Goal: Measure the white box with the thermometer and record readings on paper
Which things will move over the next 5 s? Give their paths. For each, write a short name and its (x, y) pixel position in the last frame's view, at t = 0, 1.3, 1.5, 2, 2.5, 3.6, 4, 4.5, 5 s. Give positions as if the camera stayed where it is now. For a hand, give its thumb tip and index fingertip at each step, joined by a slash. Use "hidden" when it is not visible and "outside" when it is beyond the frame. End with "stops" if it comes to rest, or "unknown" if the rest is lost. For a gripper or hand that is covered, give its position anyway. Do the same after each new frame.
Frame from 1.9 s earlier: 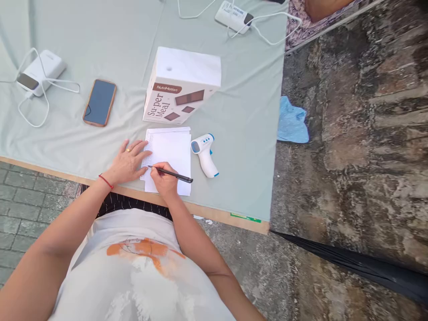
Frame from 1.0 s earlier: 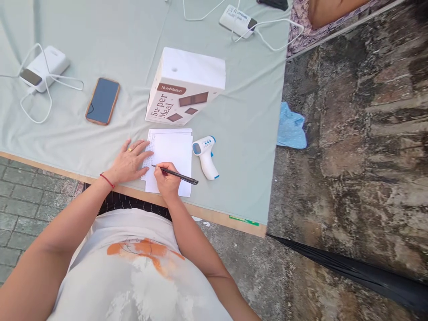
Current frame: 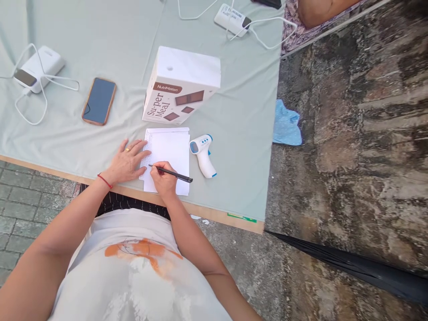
white Super Meal box: (181, 86) (181, 86) (181, 86) (181, 86) (181, 86) (179, 83) (166, 92) stops
black pen: (171, 173) (175, 174) (174, 173) (180, 177) (172, 163) (160, 166) stops
white and blue infrared thermometer: (203, 153) (203, 153) (203, 153) (203, 153) (203, 153) (206, 140) (176, 132) (166, 133) (167, 136)
left hand: (145, 167)/(149, 154) (146, 167)/(150, 154) (145, 167)/(149, 154) (145, 168)/(149, 154) (144, 167)/(149, 155) (161, 110)/(153, 85) (145, 111)/(142, 105) (147, 111)/(142, 106) (153, 124)/(140, 100)
right hand: (154, 167)/(153, 168) (156, 167)/(155, 168) (155, 166)/(155, 168) (159, 166)/(158, 167) (180, 157)/(170, 146) (197, 149)/(196, 149) (170, 140)/(168, 148) (161, 139)/(162, 146) (160, 140)/(161, 147)

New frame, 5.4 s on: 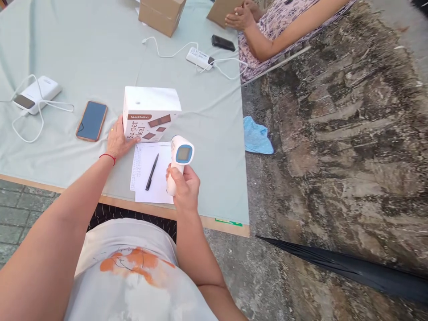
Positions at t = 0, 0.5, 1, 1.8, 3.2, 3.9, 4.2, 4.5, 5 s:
black pen: (152, 172) (152, 172) (193, 166) (163, 186) (164, 187) (163, 188) (163, 188) (158, 183) (148, 181)
white and blue infrared thermometer: (180, 159) (184, 161) (175, 175) (175, 175) (175, 175) (175, 175) (175, 175) (175, 175) (180, 162)
left hand: (138, 139)/(126, 115) (143, 142)/(128, 120) (147, 159)/(130, 123) (150, 158)/(135, 123) (151, 158)/(135, 123) (149, 157)/(135, 123) (143, 143)/(131, 116) (143, 133)/(136, 120) (136, 127)/(134, 127)
right hand: (172, 167)/(168, 167) (177, 168)/(181, 160) (170, 170)/(173, 171) (147, 181)/(146, 183) (149, 182)/(149, 183) (149, 182)/(149, 183) (150, 182)/(149, 183) (165, 174)/(160, 166) (182, 163)/(184, 166)

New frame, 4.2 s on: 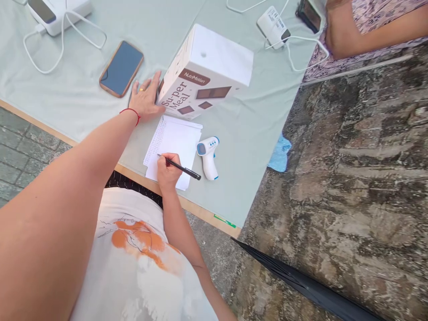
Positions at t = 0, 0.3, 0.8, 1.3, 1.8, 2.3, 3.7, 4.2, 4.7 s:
white Super Meal box: (204, 73) (204, 64) (197, 67) (197, 63) (197, 64) (199, 67) (205, 78) stops
black pen: (179, 166) (174, 160) (165, 155) (165, 155) (165, 155) (165, 155) (177, 168) stops
white and blue infrared thermometer: (209, 155) (209, 155) (211, 142) (193, 113) (190, 113) (206, 120) (208, 156) stops
left hand: (168, 112)/(163, 73) (173, 98)/(167, 81) (167, 88)/(162, 90) (168, 87)/(162, 86) (168, 89)/(162, 87) (168, 91)/(162, 83) (172, 129)/(168, 84) stops
right hand: (162, 157)/(161, 158) (181, 154)/(177, 144) (203, 147)/(202, 151) (189, 116)/(182, 122) (185, 115)/(180, 126) (195, 125)/(191, 128) (161, 158)/(160, 160) stops

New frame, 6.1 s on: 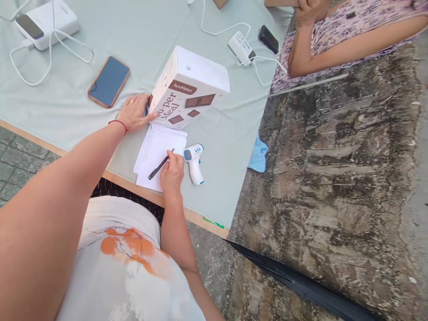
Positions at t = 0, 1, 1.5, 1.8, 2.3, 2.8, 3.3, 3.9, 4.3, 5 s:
black pen: (161, 165) (154, 165) (154, 165) (154, 165) (154, 165) (191, 164) (166, 178) stops
white and blue infrared thermometer: (194, 162) (174, 129) (174, 130) (180, 132) (193, 156) (195, 162) stops
left hand: (159, 114)/(154, 101) (155, 104)/(150, 103) (155, 104)/(150, 103) (155, 104)/(150, 103) (161, 119)/(152, 104) (162, 138)/(155, 100) (159, 140)/(154, 101) stops
right hand: (167, 163)/(162, 152) (168, 135)/(167, 133) (169, 132)/(165, 134) (172, 134)/(172, 129) (188, 162)/(193, 155) (170, 164)/(170, 166) (152, 169)/(150, 170) stops

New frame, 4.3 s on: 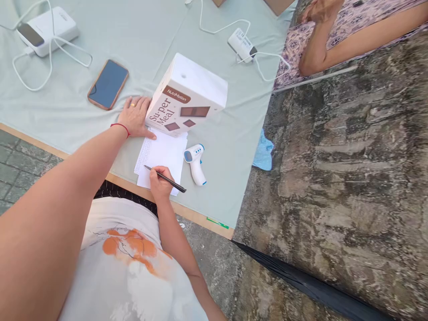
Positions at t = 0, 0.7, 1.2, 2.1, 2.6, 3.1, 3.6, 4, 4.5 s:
white Super Meal box: (186, 95) (186, 95) (184, 91) (179, 88) (181, 88) (180, 89) (186, 100) stops
black pen: (166, 178) (167, 179) (153, 164) (153, 164) (153, 164) (153, 164) (153, 164) (150, 157) (168, 180)
white and blue infrared thermometer: (195, 162) (195, 162) (195, 162) (179, 128) (179, 130) (181, 131) (194, 158) (194, 165) (194, 165)
left hand: (159, 139)/(155, 101) (158, 137)/(155, 102) (158, 113)/(149, 109) (156, 111)/(145, 112) (156, 111)/(145, 111) (155, 112)/(145, 111) (157, 131)/(149, 110) (157, 139)/(151, 108) (157, 138)/(152, 107)
right hand: (152, 170)/(152, 172) (154, 170)/(153, 173) (175, 163)/(175, 150) (174, 134)/(173, 133) (171, 133)/(172, 133) (173, 133)/(177, 128) (186, 161)/(193, 156) (160, 164)/(157, 163) (149, 171)/(149, 172)

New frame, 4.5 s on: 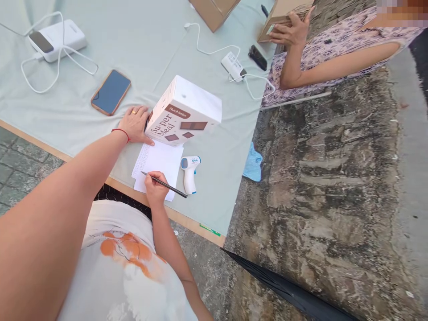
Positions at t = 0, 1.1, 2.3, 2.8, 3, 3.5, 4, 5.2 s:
white Super Meal box: (184, 111) (184, 111) (184, 111) (184, 111) (184, 111) (184, 111) (179, 103) (178, 102)
black pen: (165, 185) (161, 183) (163, 184) (166, 186) (163, 184) (164, 187) (153, 170) (153, 170)
white and blue infrared thermometer: (190, 172) (190, 172) (190, 172) (190, 172) (190, 172) (190, 172) (189, 164) (178, 140)
left hand: (155, 145)/(152, 115) (154, 145)/(152, 115) (154, 144)/(152, 115) (154, 141)/(151, 115) (154, 140)/(152, 115) (152, 137)/(151, 115) (155, 117)/(145, 124) (156, 117)/(147, 125)
right hand: (147, 175)/(146, 176) (146, 174)/(144, 176) (148, 175)/(146, 177) (151, 174)/(149, 177) (149, 175)/(147, 177) (153, 174)/(151, 174) (178, 170)/(187, 161) (174, 141)/(168, 147)

